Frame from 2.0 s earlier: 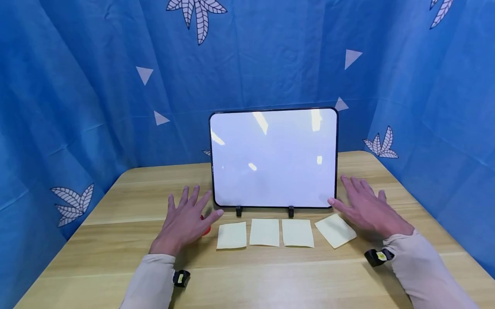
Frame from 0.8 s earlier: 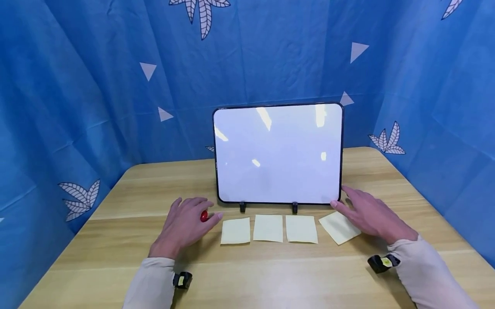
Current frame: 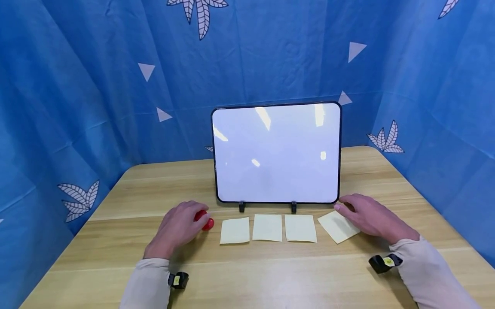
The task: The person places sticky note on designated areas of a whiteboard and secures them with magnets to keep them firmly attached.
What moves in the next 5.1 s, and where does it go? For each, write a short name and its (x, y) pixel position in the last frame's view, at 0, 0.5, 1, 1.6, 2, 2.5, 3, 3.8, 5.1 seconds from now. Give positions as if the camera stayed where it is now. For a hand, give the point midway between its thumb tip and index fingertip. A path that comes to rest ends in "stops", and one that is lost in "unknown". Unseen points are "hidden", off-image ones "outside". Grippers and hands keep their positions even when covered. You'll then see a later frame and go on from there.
pale yellow sticky note: (339, 227) (338, 226) (338, 226) (338, 227) (339, 226) (338, 226) (331, 213) (328, 200) (320, 168)
right hand: (334, 207) (336, 214) (338, 217) (340, 218) (337, 214) (342, 217) (343, 208) (340, 195) (333, 164)

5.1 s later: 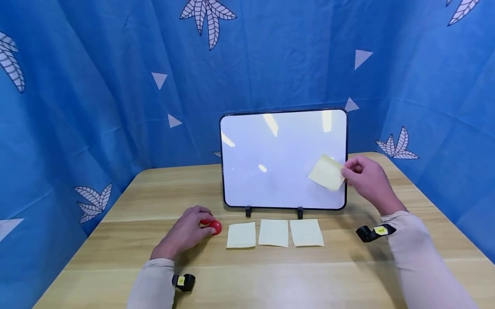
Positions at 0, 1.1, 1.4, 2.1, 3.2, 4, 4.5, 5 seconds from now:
pale yellow sticky note: (327, 173) (331, 161) (331, 159) (330, 164) stops
round red magnet: (215, 227) (214, 224) (214, 222) (219, 216) (243, 192) (273, 193) (287, 188) (298, 178)
left hand: (211, 228) (210, 226) (210, 224) (216, 217) (239, 193) (267, 192) (283, 189) (295, 177)

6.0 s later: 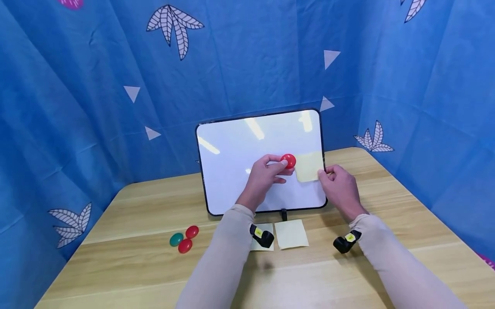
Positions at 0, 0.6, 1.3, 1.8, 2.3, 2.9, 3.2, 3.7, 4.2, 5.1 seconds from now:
round red magnet: (288, 161) (298, 157) (303, 154) stops
left hand: (284, 161) (293, 157) (300, 155) (299, 157) (300, 158) (301, 160) (301, 161) (295, 172) (284, 190) (266, 219)
right hand: (318, 172) (317, 171) (319, 171) (318, 172) (319, 172) (319, 173) (318, 172) (323, 174) (313, 181) (298, 193)

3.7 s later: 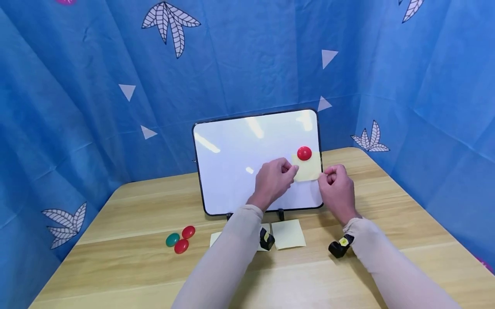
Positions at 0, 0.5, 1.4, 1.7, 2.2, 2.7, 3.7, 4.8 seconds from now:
left hand: (293, 171) (282, 189) (264, 219) (259, 221) (249, 221) (232, 227) (200, 228) (179, 236)
right hand: (321, 173) (311, 181) (296, 193) (290, 200) (287, 209) (286, 222) stops

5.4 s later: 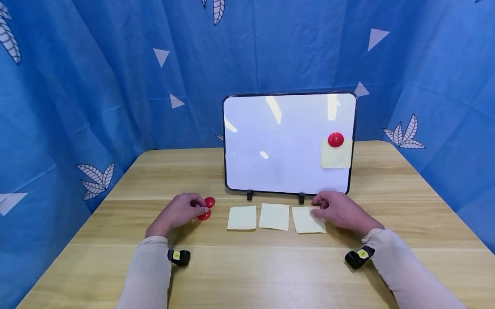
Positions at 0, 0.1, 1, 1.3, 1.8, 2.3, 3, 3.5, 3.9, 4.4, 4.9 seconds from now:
pale yellow sticky note: (308, 220) (308, 219) (309, 221) (309, 221) (310, 220) (306, 220) (302, 215) (302, 215) (303, 213) (302, 211) (305, 199)
right hand: (310, 210) (310, 211) (313, 211) (313, 211) (311, 211) (311, 211) (310, 210) (309, 207) (309, 204) (310, 202) (312, 189)

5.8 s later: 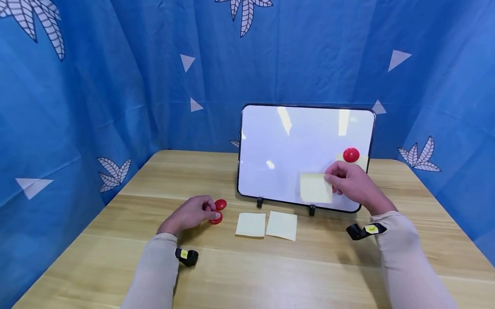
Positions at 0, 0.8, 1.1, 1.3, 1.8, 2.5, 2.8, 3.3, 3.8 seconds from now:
pale yellow sticky note: (316, 188) (322, 167) (324, 163) (326, 162) (326, 160) (324, 158) (323, 156) (322, 160) (322, 162)
round red magnet: (216, 217) (218, 216) (218, 214) (218, 211) (219, 206) (225, 194) (238, 190) (260, 186) (285, 180)
left hand: (213, 215) (215, 212) (216, 211) (216, 209) (216, 204) (222, 192) (234, 187) (256, 184) (283, 176)
right hand: (323, 178) (332, 158) (337, 157) (337, 156) (338, 155) (335, 155) (333, 156) stops

